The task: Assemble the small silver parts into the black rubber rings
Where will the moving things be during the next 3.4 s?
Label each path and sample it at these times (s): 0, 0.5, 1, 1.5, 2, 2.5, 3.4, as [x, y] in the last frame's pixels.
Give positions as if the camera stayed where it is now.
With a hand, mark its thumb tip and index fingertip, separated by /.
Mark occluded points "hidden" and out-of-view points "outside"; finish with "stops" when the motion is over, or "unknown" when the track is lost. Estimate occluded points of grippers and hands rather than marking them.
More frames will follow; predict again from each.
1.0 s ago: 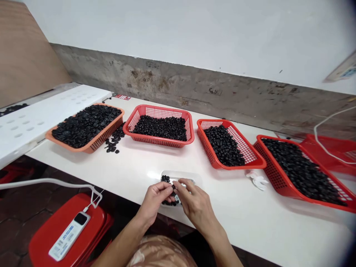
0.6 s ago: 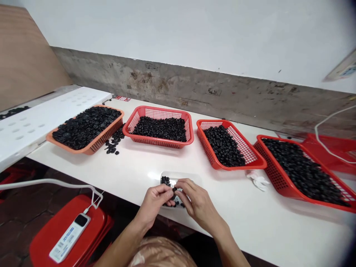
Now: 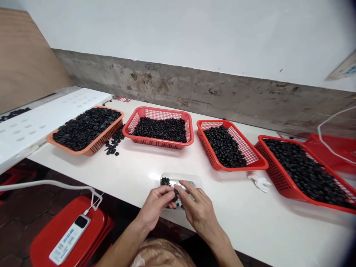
black rubber ring: [175, 191] [178, 193] [178, 193] [177, 195] [179, 197] [179, 198] hidden
left hand: [175, 192]/[178, 193] [178, 194]/[179, 190] [177, 195]/[175, 179] [178, 195]/[175, 181] [180, 196]/[181, 200] [177, 197]/[179, 203] [180, 202]/[185, 202]
right hand: [185, 196]/[175, 186] [185, 191]/[178, 189] [184, 194]/[178, 190] [179, 201]/[177, 188] [177, 200]/[174, 187] [177, 200]/[175, 190] [177, 205]/[172, 196]

